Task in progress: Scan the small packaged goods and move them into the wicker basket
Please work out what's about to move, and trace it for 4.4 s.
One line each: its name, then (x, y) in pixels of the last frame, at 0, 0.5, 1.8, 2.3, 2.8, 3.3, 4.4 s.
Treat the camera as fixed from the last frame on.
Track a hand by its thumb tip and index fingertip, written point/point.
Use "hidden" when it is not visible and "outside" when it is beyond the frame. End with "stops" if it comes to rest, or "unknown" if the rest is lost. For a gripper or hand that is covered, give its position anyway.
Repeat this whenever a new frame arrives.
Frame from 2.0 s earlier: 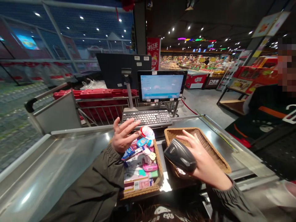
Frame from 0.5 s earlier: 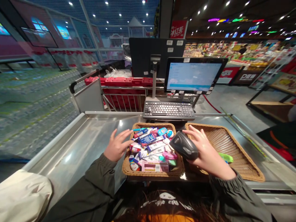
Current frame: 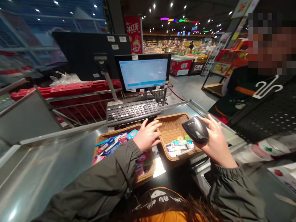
black barcode scanner: (196, 130) (214, 129) (209, 125) (199, 129) (190, 134) (181, 137) (155, 142)
green and pink candy tube: (184, 144) (184, 144) (187, 117) (179, 107) (172, 111) (156, 115) (121, 172)
left hand: (160, 141)/(160, 137) (178, 143)/(179, 142) (178, 119)/(181, 114) (171, 113)/(172, 107) (165, 117)/(165, 110) (151, 121)/(150, 114) (119, 177)/(119, 166)
right hand: (194, 138)/(194, 127) (213, 134)/(211, 126) (210, 130)/(207, 122) (202, 135)/(197, 125) (195, 140)/(189, 130) (185, 143)/(179, 132) (158, 150)/(152, 138)

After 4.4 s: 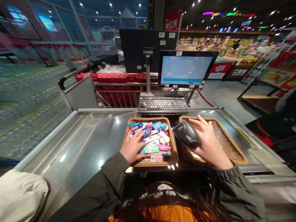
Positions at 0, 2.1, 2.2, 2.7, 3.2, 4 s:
black barcode scanner: (186, 134) (251, 129) (250, 129) (245, 128) (237, 127) (221, 125)
long light-blue and pink candy pack: hidden (212, 133) (215, 126) (226, 100) (221, 100) (210, 101)
left hand: (145, 155)/(146, 146) (203, 129)/(203, 130) (204, 123)/(204, 124) (211, 101)/(210, 104) (207, 100)/(206, 103) (197, 101)/(196, 105)
right hand: (188, 141)/(185, 130) (252, 135)/(249, 126) (252, 135)/(248, 126) (247, 132)/(243, 123) (238, 133)/(236, 122) (226, 133)/(221, 120)

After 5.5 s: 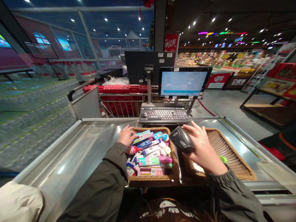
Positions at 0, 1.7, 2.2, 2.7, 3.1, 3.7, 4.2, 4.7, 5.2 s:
black barcode scanner: (182, 139) (249, 148) (248, 141) (256, 143) (258, 144) (239, 140) (233, 137) (227, 138) (220, 140)
long light-blue and pink candy pack: (143, 135) (149, 131) stops
white and blue candy stick pack: hidden (207, 165) (207, 165) (208, 152) (210, 139) (221, 121) (222, 116) (217, 114) (205, 118)
left hand: (135, 135)/(136, 138) (205, 165)/(204, 161) unknown
right hand: (184, 148)/(180, 136) (249, 155)/(249, 143) (247, 148)/(246, 137) (256, 150)/(254, 140) (258, 150)/(257, 139) (241, 145)/(238, 133) (237, 141)/(233, 132) (233, 143)/(228, 133) (225, 145)/(220, 136)

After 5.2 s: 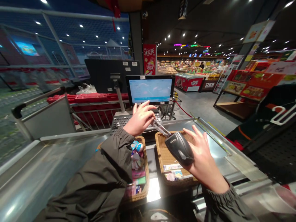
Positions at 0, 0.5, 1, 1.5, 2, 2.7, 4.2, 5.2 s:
black barcode scanner: (179, 148) (163, 153) (155, 157) (170, 149) (206, 145) (210, 141) (182, 146) (156, 155)
white and blue candy stick pack: (161, 128) (132, 162) (138, 174) stops
white and blue candy stick pack: (173, 167) (173, 167) (173, 167) (173, 167) (173, 167) (181, 167) (165, 122) (121, 140)
left hand: (153, 118)/(154, 121) (132, 149)/(133, 153) (138, 158)/(140, 157) (143, 150)/(145, 145) (175, 159)/(177, 157) (176, 169)/(176, 163) (156, 126)/(155, 129) (115, 144)/(115, 147)
right hand: (183, 153)/(179, 144) (166, 160)/(162, 148) (158, 165)/(155, 151) (172, 157)/(169, 144) (204, 152)/(205, 142) (209, 147)/(208, 138) (186, 152)/(182, 140) (159, 163)/(155, 150)

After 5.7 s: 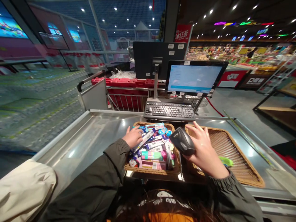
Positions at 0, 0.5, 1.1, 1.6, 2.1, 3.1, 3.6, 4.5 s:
black barcode scanner: (182, 141) (190, 141) (251, 152) (260, 150) (258, 146) (235, 142) (216, 135) (198, 130)
white and blue candy stick pack: (144, 141) (154, 143) stops
lollipop in pale wrapper: hidden hidden (198, 167) (198, 167) (202, 165) (204, 117) (191, 114) (178, 114)
left hand: (142, 139)/(141, 142) (152, 139)/(153, 135) (205, 157)/(204, 152) unknown
right hand: (185, 149)/(182, 137) (192, 149)/(189, 137) (249, 161)/(250, 148) (260, 157)/(259, 146) (258, 154)/(259, 144) (238, 148)/(235, 137) (221, 143)/(218, 133) (202, 138)/(199, 128)

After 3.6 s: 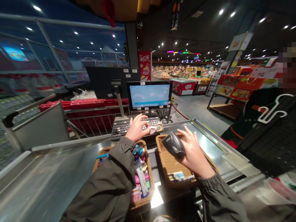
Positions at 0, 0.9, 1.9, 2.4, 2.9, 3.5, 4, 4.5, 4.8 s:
black barcode scanner: (173, 145) (160, 144) (155, 148) (183, 144) (200, 146) (199, 143) (204, 141) (191, 141) (181, 145)
lollipop in pale wrapper: (156, 128) (145, 131) (131, 152) (130, 152) (130, 152) (130, 152) (130, 152) hidden hidden
flat yellow, white and blue candy pack: (176, 176) (176, 176) (176, 176) (176, 176) (176, 176) (180, 176) (186, 149) (172, 127) (165, 128)
left hand: (150, 129)/(148, 130) (136, 132)/(135, 133) (124, 147)/(127, 144) (161, 158)/(162, 154) (181, 168)/(180, 164) (178, 171)/(177, 171) (180, 146)/(179, 147) (164, 125)/(164, 128) (156, 127)/(157, 130)
right hand: (178, 152)/(174, 143) (164, 151)/(160, 142) (158, 158)/(156, 146) (185, 154)/(182, 142) (201, 153)/(199, 143) (201, 150)/(198, 139) (205, 148)/(203, 139) (193, 148)/(190, 138) (184, 151)/(180, 141)

